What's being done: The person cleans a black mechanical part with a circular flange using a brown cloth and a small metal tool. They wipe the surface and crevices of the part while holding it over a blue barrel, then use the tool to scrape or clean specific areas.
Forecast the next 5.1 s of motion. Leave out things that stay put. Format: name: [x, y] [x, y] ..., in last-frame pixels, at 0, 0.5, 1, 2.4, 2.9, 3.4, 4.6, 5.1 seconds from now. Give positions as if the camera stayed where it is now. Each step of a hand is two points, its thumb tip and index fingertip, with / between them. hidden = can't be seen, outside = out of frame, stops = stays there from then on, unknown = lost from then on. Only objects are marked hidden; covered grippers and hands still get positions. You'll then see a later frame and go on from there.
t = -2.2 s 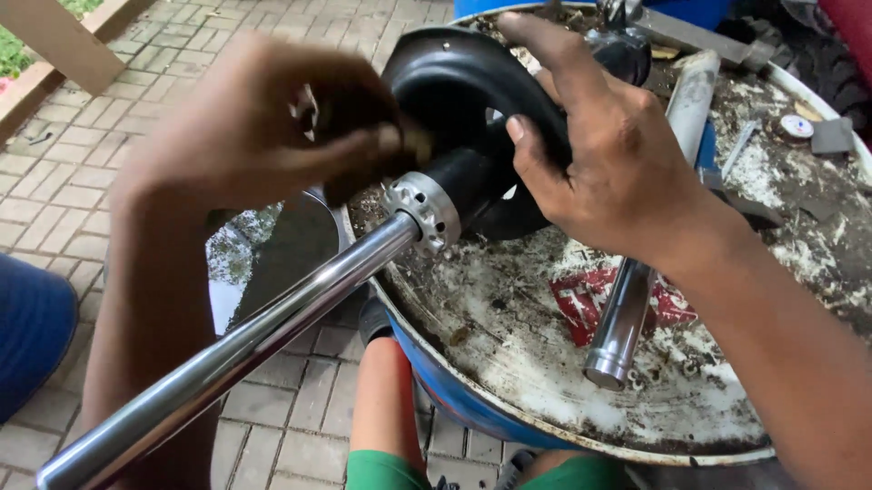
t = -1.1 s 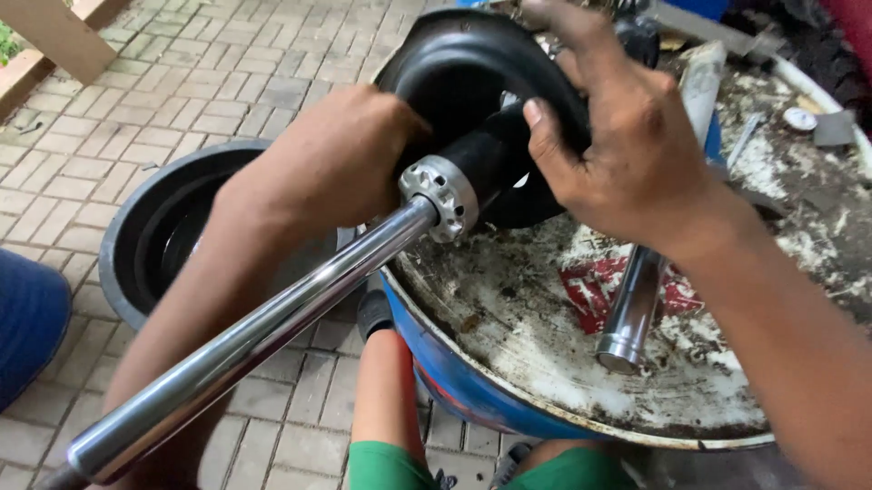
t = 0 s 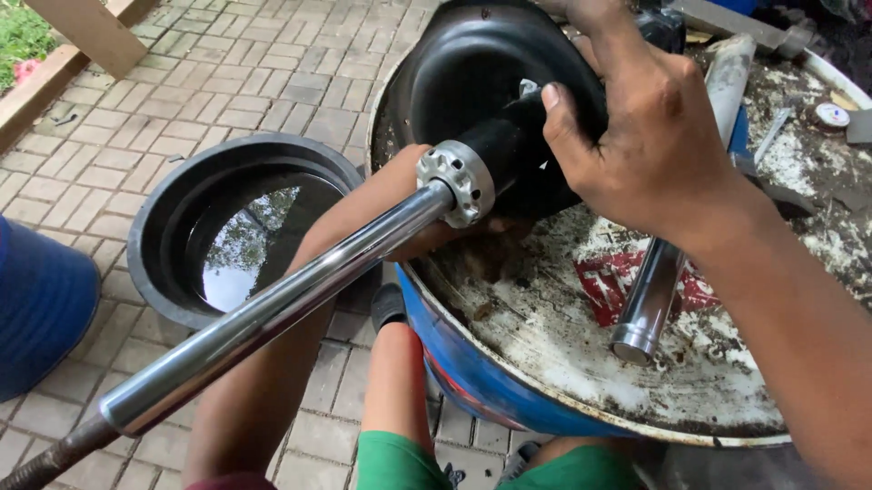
brown cleaning cloth: [488, 252] [456, 116] [473, 125] [504, 149] [541, 168] [525, 148] [692, 6] [653, 40]
left hand: [464, 209]/[451, 212] [453, 157]/[448, 155] [433, 201]/[439, 213] [489, 302]/[484, 293] [497, 307]/[498, 301] [317, 212]/[325, 211] [464, 3]/[468, 32] [458, 6]/[474, 22]
right hand: [547, 84]/outside [549, 88]/[555, 3] [542, 85]/[543, 6] [564, 186]/[525, 161] [550, 187]/[570, 128] [550, 173]/[549, 126] [694, 47]/outside [635, 84]/[644, 29]

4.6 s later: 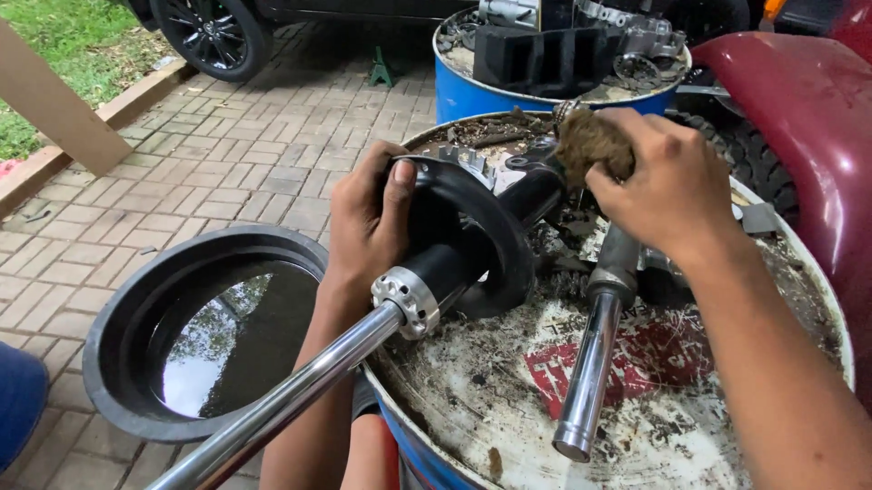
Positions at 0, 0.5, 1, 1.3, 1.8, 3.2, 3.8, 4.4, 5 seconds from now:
brown cleaning cloth: [590, 144] [562, 172] [562, 171] [561, 172] [557, 183] [559, 156] [637, 144] [631, 155] [629, 179]
right hand: [596, 173]/[598, 120] [555, 204]/[556, 162] [554, 202]/[553, 162] [555, 198]/[553, 159] [548, 207]/[544, 173] [558, 182]/[557, 124] [636, 165]/[643, 130] [630, 173]/[649, 131] [682, 139]/[700, 134]

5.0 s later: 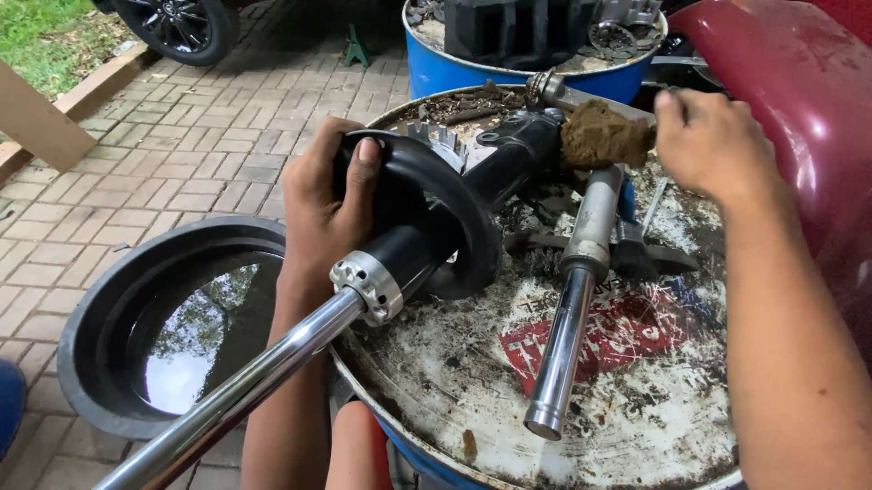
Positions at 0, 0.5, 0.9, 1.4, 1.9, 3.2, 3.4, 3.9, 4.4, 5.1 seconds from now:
small brush with thin gray handle: [654, 204] [656, 196] [610, 69] [534, 104] [524, 137] [492, 133] [495, 133] [505, 138] [505, 135] [522, 139]
right hand: [652, 105]/[670, 100] [654, 183]/[688, 202] [644, 90]/[636, 68] [534, 119]/[534, 121] [542, 114]/[541, 134] [538, 114]/[549, 153] [537, 119]/[552, 151] [532, 136]/[553, 174] [535, 114]/[533, 139] [537, 122]/[549, 109]

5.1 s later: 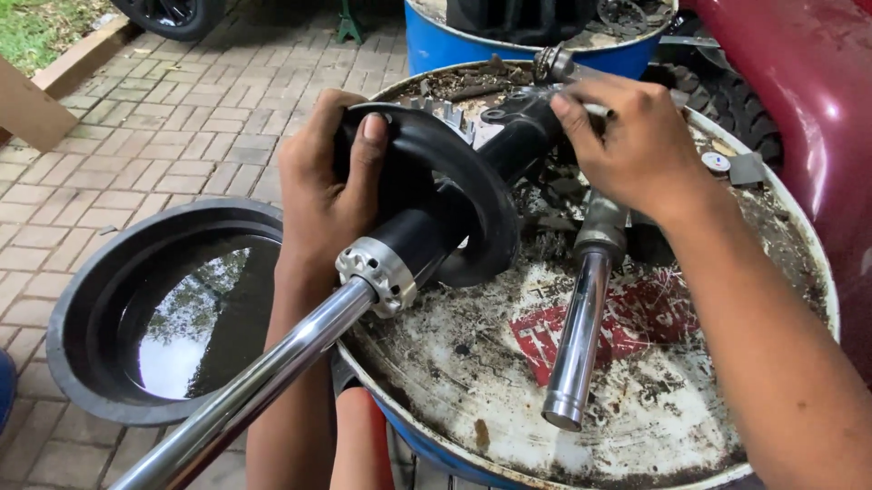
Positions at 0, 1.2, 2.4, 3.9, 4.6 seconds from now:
small brush with thin gray handle: [589, 105] [582, 103] [592, 103] [608, 114] [607, 95]
right hand: [558, 98]/[568, 85] [555, 90]/[560, 128] [567, 108]/[584, 159] [581, 94]/[579, 126] [575, 82]/[571, 117]

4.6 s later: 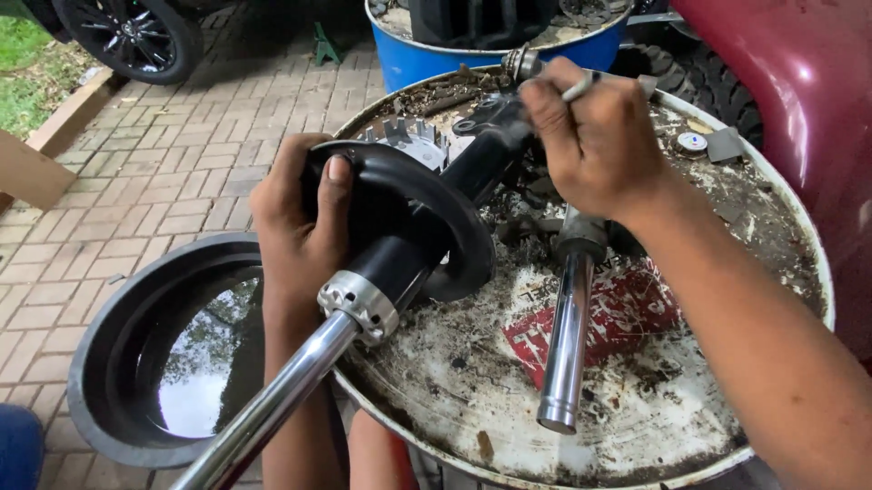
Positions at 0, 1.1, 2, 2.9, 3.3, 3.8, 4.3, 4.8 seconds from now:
small brush with thin gray handle: [561, 98] [540, 106] [555, 96] [552, 88] [531, 109] [553, 84] [544, 105] [552, 93]
left hand: [338, 158]/[343, 160] [335, 162]/[339, 157] [334, 165]/[339, 159] [335, 163]/[341, 158] [332, 164]/[337, 158] [331, 165]/[338, 163] [331, 166]/[336, 159] [329, 168]/[329, 172]
right hand: [526, 90]/[532, 122] [516, 93]/[522, 114] [521, 90]/[533, 119] [518, 90]/[531, 129] [497, 109]/[519, 132] [526, 89]/[533, 119] [508, 108]/[529, 147] [516, 86]/[512, 116]

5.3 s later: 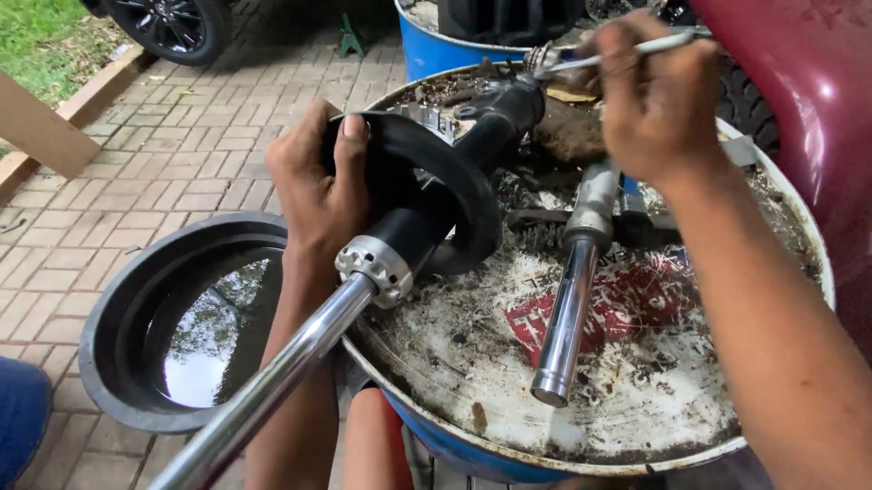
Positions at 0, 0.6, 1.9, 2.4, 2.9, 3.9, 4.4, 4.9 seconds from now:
black shock absorber strut with circular flange and chrome rod: [407, 235] [378, 233] [372, 234] stops
small brush with thin gray handle: [620, 53] [580, 96] [556, 119] [547, 128] [559, 122] [592, 101] [578, 116] [582, 120]
left hand: [351, 118]/[345, 161] [341, 117]/[344, 143] [337, 119]/[348, 131] stops
right hand: [602, 35]/[576, 55] [533, 111]/[538, 111] [535, 142]/[526, 132] [525, 146]/[515, 125] [528, 138]/[519, 121] [533, 128]/[527, 116] [533, 135]/[525, 122] [538, 142]/[533, 129]

